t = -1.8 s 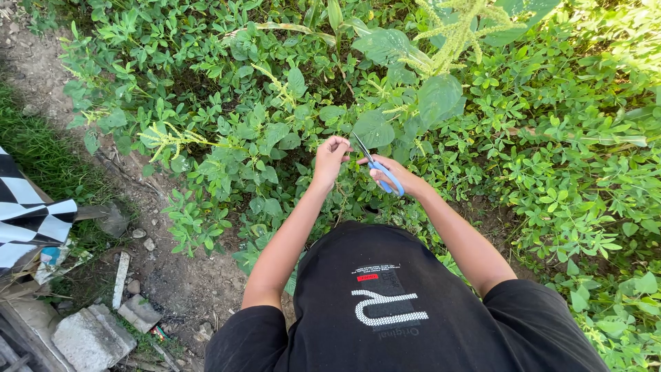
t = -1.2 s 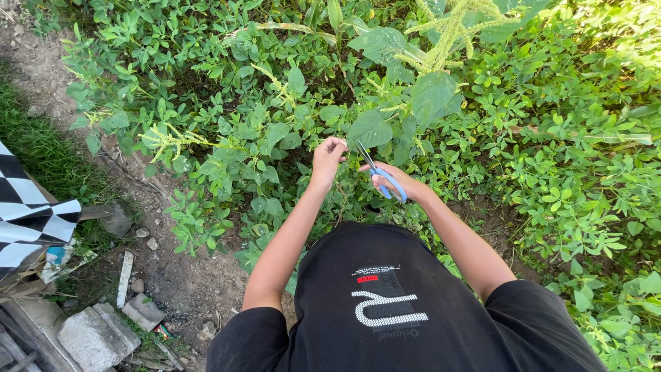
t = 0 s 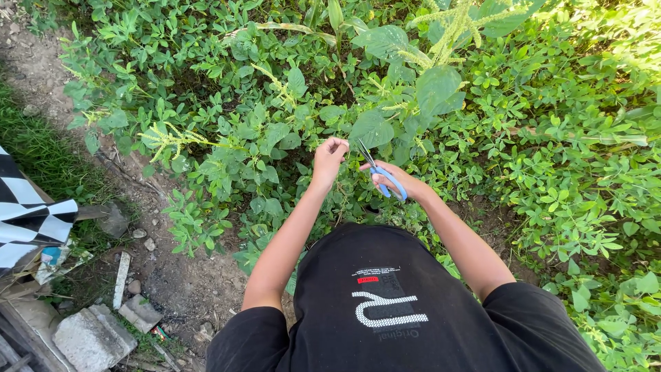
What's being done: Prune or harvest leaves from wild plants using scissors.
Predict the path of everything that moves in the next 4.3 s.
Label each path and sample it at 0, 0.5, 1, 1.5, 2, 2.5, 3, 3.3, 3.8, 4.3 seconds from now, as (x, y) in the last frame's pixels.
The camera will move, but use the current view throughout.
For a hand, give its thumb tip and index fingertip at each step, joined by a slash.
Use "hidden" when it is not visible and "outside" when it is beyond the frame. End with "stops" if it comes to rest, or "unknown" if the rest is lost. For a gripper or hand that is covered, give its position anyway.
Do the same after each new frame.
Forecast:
blue-handled scissors: (376, 169) (380, 166) (381, 169) (382, 174) (380, 190) (373, 189) (365, 187) (364, 187) (364, 189) (363, 193)
left hand: (346, 144)/(348, 146) (348, 146)/(350, 147) (351, 139)/(349, 146) (360, 144)/(354, 152) (361, 147)/(359, 150) (362, 149)/(361, 152) (363, 154)/(361, 158) (363, 156)/(357, 157) (363, 156)/(355, 157) (359, 153)/(351, 157)
right hand: (370, 177)/(359, 168) (371, 175)/(366, 168) (373, 178)/(367, 172) (371, 185)/(370, 172) (363, 198)/(370, 177) (358, 194)/(365, 178) (352, 188)/(356, 174) (351, 187)/(355, 176) (350, 188)/(354, 184) (348, 193)/(358, 183)

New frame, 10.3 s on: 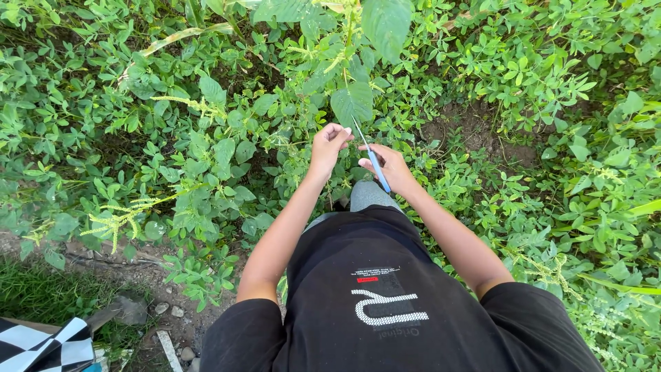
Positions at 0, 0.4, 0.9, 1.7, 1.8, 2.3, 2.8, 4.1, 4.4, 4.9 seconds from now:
blue-handled scissors: (372, 154) (373, 157) (369, 152) (375, 156) (376, 156) (376, 151) (386, 145) (408, 126) (403, 128) (397, 131)
left hand: (348, 130)/(347, 134) (348, 128)/(348, 133) (351, 129)/(351, 134) (350, 129)/(350, 133) (352, 129)/(351, 133) (357, 130)/(356, 134) (361, 126)/(360, 129) (339, 98)/(335, 82) (344, 90)/(349, 89) (337, 86)/(352, 96)
right hand: (359, 164)/(359, 149) (361, 171)/(360, 151) (357, 162)/(357, 145) (362, 170)/(362, 145) (365, 170)/(363, 146) (366, 161)/(362, 146) (377, 158)/(372, 148) (406, 143)/(394, 127) (400, 143)/(390, 128) (390, 149)/(382, 126)

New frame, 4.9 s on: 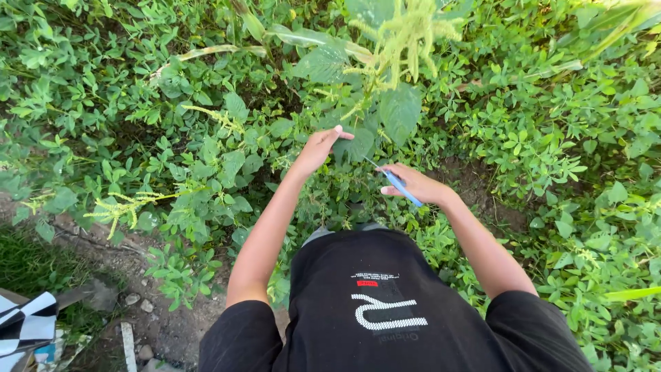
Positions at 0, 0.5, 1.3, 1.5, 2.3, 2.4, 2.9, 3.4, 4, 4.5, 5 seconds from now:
blue-handled scissors: (390, 177) (383, 173) (383, 169) (383, 169) (381, 169) (383, 170) (397, 171) (394, 161) stops
right hand: (382, 193)/(378, 170) (378, 191)/(369, 171) (383, 185)/(370, 175) (382, 185)/(369, 176) (378, 183)/(368, 176) (378, 185)/(369, 177) (394, 189)/(379, 172) (393, 178)/(377, 163) (389, 181)/(376, 168) (387, 177)/(374, 167) (385, 175)/(374, 167)

